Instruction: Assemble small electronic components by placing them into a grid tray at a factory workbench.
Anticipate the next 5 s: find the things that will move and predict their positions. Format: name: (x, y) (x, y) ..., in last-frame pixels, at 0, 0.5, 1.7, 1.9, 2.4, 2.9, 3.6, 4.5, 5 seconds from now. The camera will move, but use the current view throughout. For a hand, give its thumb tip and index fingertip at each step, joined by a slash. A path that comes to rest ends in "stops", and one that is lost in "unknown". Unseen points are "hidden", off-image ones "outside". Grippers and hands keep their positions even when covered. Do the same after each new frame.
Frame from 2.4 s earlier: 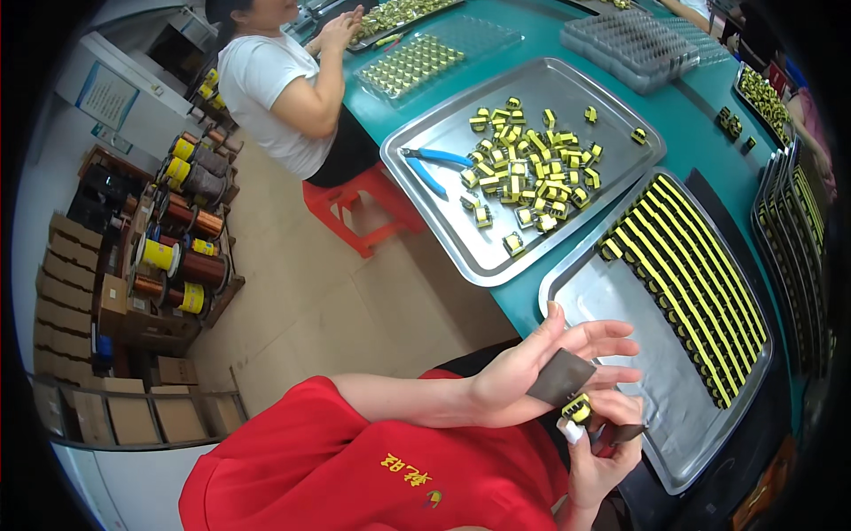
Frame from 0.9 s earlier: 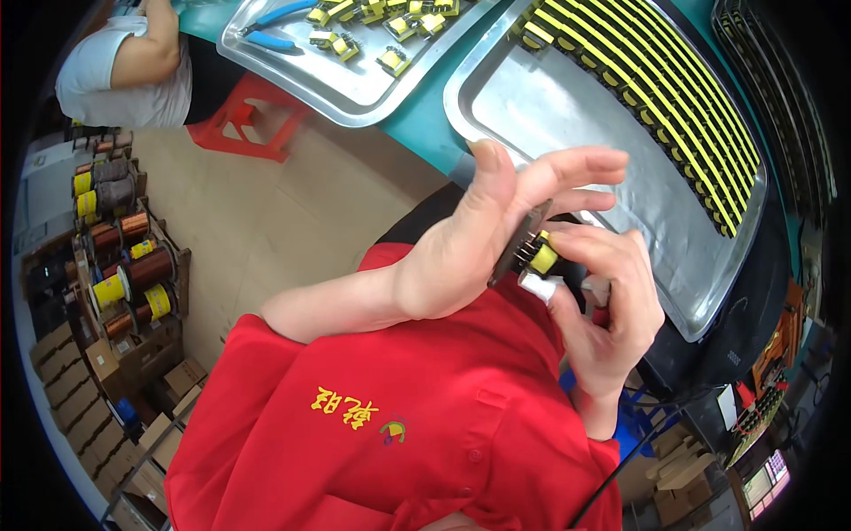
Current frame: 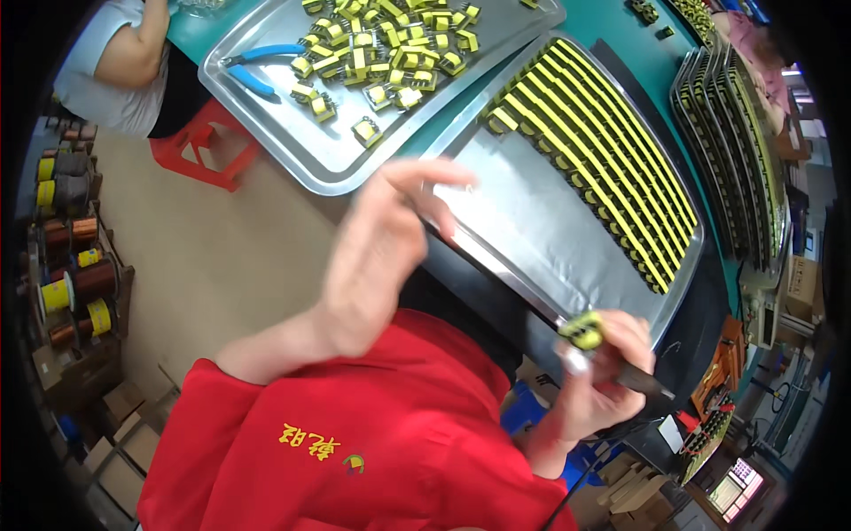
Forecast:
dark flat rectangular plate: (449, 273) (441, 248) hidden hidden hidden hidden hidden hidden hidden
red-handled flat pliers: (636, 380) (580, 282) (573, 263) (562, 257) (527, 297) (513, 298) (509, 303) (525, 302) (524, 304)
small yellow-and-black transformer: (582, 331) (520, 247) (515, 136) stops
small yellow-and-black transformer: (367, 131) (367, 131) (367, 131) (352, 131) (450, 227) (493, 279) (487, 292) (491, 291) (499, 295)
left hand: (400, 211)/(453, 183) (494, 278)/(501, 183) (355, 146)/(350, 114) (356, 147)/(345, 114) (437, 236)/(463, 198) (490, 286)/(502, 255) (480, 297)/(507, 268) (491, 300)/(506, 265) (492, 301)/(520, 256)
right hand: (560, 339)/(596, 324) (539, 276)/(546, 231) (555, 276)/(549, 232) (546, 274)/(546, 233) (544, 302)/(548, 267) (539, 306)/(542, 266) (538, 303)/(536, 263) (543, 302)/(542, 268) (555, 304)/(552, 266)

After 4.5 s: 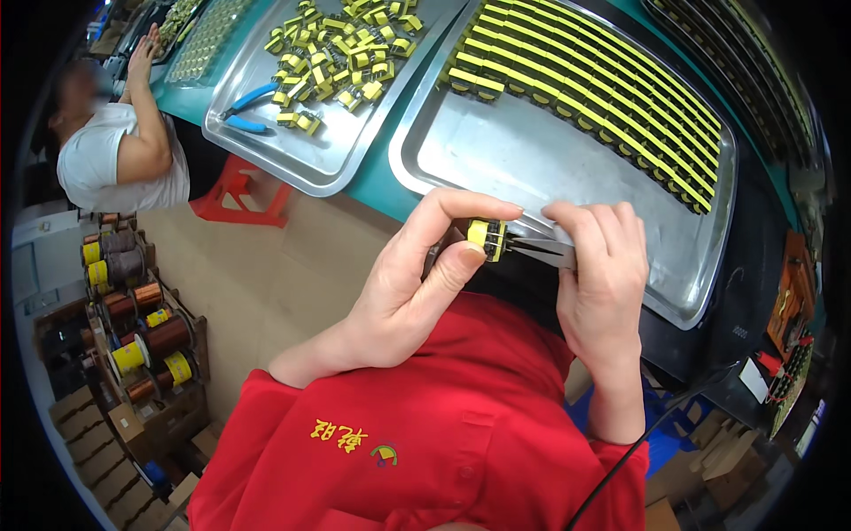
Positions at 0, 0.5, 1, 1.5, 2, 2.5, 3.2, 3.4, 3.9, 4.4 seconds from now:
dark flat rectangular plate: hidden hidden (445, 255) (441, 248) (436, 240) (431, 241) (437, 249) (435, 257) (417, 261) hidden
red-handled flat pliers: (548, 252) (549, 256) (547, 271) (537, 278) (577, 274) (560, 228) (573, 274) (560, 294) (525, 312) (542, 295)
small yellow-and-black transformer: (485, 240) (498, 244) (494, 244) (489, 251) (487, 243) (496, 241) (482, 262) (478, 262) (458, 260) (485, 204)
left hand: (482, 247)/(503, 212) (489, 250)/(515, 200) (489, 260)/(508, 208) (482, 269)/(499, 232) (488, 262)/(506, 211) (472, 260)/(505, 176) (343, 154)/(499, 133) (345, 168)/(502, 139) (312, 206)/(504, 140) (454, 215)/(503, 185)
right hand: (571, 250)/(553, 211) (586, 250)/(564, 206) (574, 274)/(551, 229) (554, 268)/(547, 233) (553, 284)/(529, 248) (530, 260)/(488, 223) (485, 289)/(500, 238) (505, 284)/(491, 240) (492, 282)/(466, 241) (504, 268)/(497, 239)

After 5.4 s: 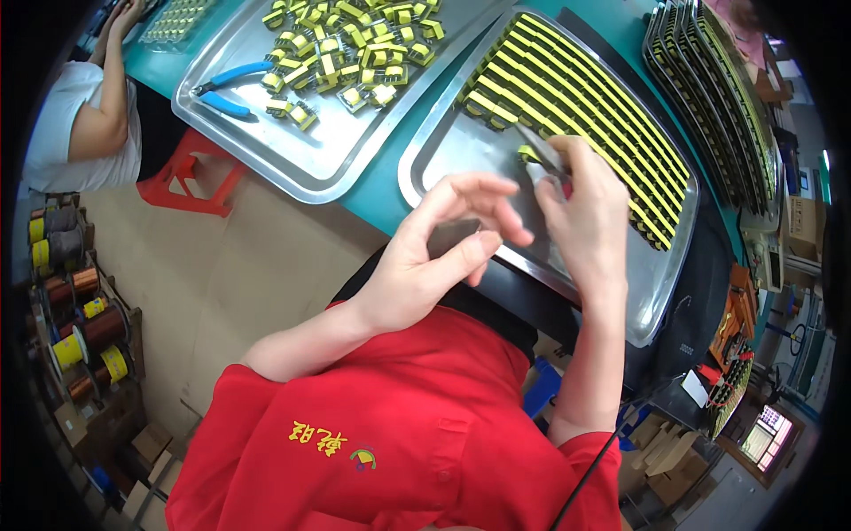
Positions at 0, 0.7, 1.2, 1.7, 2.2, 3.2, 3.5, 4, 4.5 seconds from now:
dark flat rectangular plate: hidden hidden hidden (435, 275) (431, 270) (422, 259) (417, 244) (415, 259) (425, 268)
red-handled flat pliers: (548, 157) (571, 189) (571, 244) (535, 268) (538, 274) (556, 262) (547, 255) stops
small yellow-and-black transformer: (529, 155) (527, 134) stops
small yellow-and-black transformer: (302, 115) (302, 115) (405, 194) (497, 262) (501, 284) (470, 246) (462, 237) (466, 221) (473, 236)
left hand: (493, 246)/(510, 191) (303, 128)/(291, 100) (407, 216)/(394, 170) (489, 283)/(497, 238) (492, 299)/(510, 256) (480, 267)/(486, 228) (483, 263)/(466, 221) (457, 223)/(479, 182) (458, 227)/(487, 194)
right hand: (554, 175)/(559, 145) (567, 201)/(569, 163) (575, 256)/(567, 229) (559, 279)/(547, 241) (560, 278)/(547, 242) (570, 271)/(562, 239) (558, 267)/(555, 240) (558, 263)/(554, 238) (563, 269)/(554, 238)

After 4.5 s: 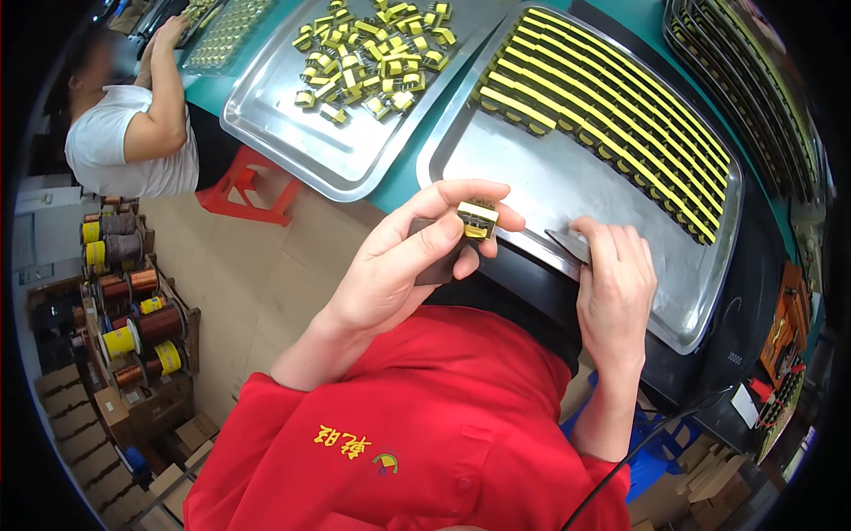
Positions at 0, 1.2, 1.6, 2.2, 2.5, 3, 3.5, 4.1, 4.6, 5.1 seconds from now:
dark flat rectangular plate: (433, 255) hidden hidden (451, 266) (439, 252) (457, 253) (436, 262) (456, 252) (483, 231) (467, 220)
red-handled flat pliers: (572, 246) (532, 282) (546, 283) (589, 262) (614, 276) (584, 293) (543, 332) (528, 306) (602, 290) (581, 151)
small yellow-and-black transformer: (476, 220) (485, 264) (490, 265) (510, 268) (528, 284) (496, 270) (473, 271) (508, 253) (540, 235) (564, 153)
left hand: (458, 211)/(498, 183) (477, 244)/(505, 248) (479, 241)/(509, 251) (496, 278)/(528, 251) (424, 166)/(504, 161) (380, 149)/(521, 145) (327, 211)/(516, 144) (480, 247)/(516, 158) (540, 239)/(532, 155) (496, 214)/(509, 157)
right hand: (595, 263)/(582, 229) (559, 275)/(545, 239) (559, 274)/(550, 238) (529, 288)/(516, 237) (523, 324)/(545, 244) (500, 300)/(517, 250) (510, 300)/(495, 253) (497, 294)/(496, 255) (565, 273)/(564, 224) (590, 177)/(594, 152)

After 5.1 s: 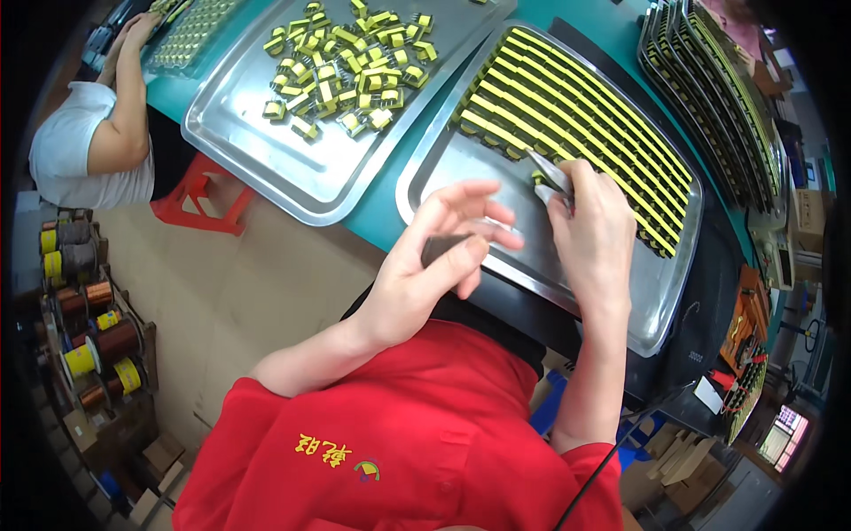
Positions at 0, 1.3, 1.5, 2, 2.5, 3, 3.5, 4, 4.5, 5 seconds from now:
dark flat rectangular plate: (449, 248) (400, 262) (414, 271) (422, 283) (439, 287) (448, 284) (442, 312) (447, 290) (469, 267) (476, 246)
red-handled flat pliers: (555, 175) (563, 254) (577, 252) (590, 303) (585, 294) (571, 305) (555, 329) (501, 346) (591, 320) (604, 246)
small yellow-and-black transformer: (304, 129) (443, 250) (457, 259) (474, 273) (513, 312) (484, 299) (472, 300) (458, 303) (545, 275) (533, 239)
left hand: (481, 244)/(490, 184) (446, 260)/(466, 214) (470, 268)/(475, 216) (471, 277)/(487, 245) (446, 281)/(497, 214) (354, 188)/(489, 163) (379, 274)/(525, 191) (385, 271)/(496, 176) (524, 281)/(513, 186) (532, 270)/(518, 176)
right hand: (561, 199)/(567, 176) (553, 263)/(546, 228) (566, 258)/(556, 225) (544, 296)/(540, 262) (506, 332)/(514, 265) (493, 318)/(500, 276) (498, 313)/(492, 277) (482, 308)/(474, 279) (544, 294)/(551, 261) (561, 261)/(561, 234)

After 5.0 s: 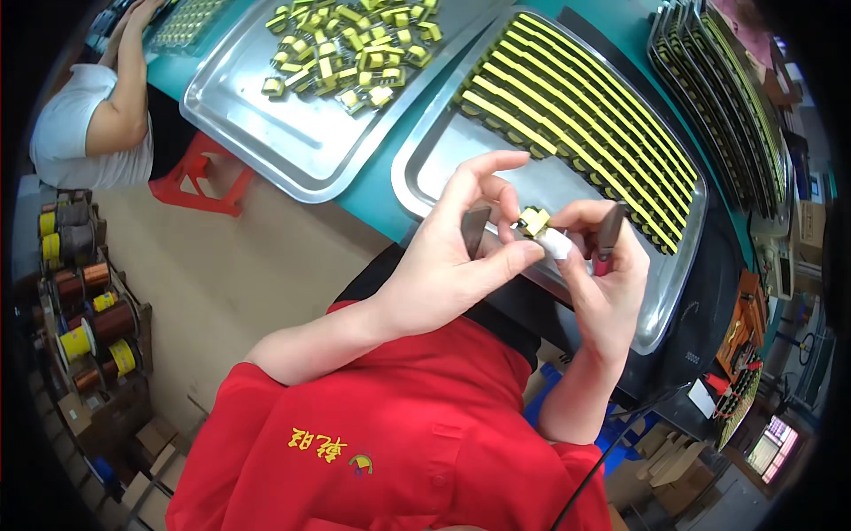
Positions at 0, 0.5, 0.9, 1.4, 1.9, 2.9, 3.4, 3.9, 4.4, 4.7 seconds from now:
red-handled flat pliers: (606, 236) (601, 259) (599, 216) (556, 149) (579, 189) (543, 196) (525, 200) (523, 191) (520, 194) (518, 197)
small yellow-and-black transformer: (533, 222) (526, 242) (567, 199) hidden hidden hidden (555, 162) stops
left hand: (531, 256)/(520, 159) (524, 264)/(515, 149) (519, 256)/(518, 165) (337, 527)/(280, 510) outside unknown
right hand: (561, 249)/(563, 221) (545, 274)/(549, 229) (577, 230)/(584, 193) (573, 180)/(581, 154) (584, 212)/(590, 176) (561, 228)/(564, 204) (539, 217)/(543, 192) (538, 207)/(544, 186) (540, 206)/(546, 190) (533, 212)/(539, 186)

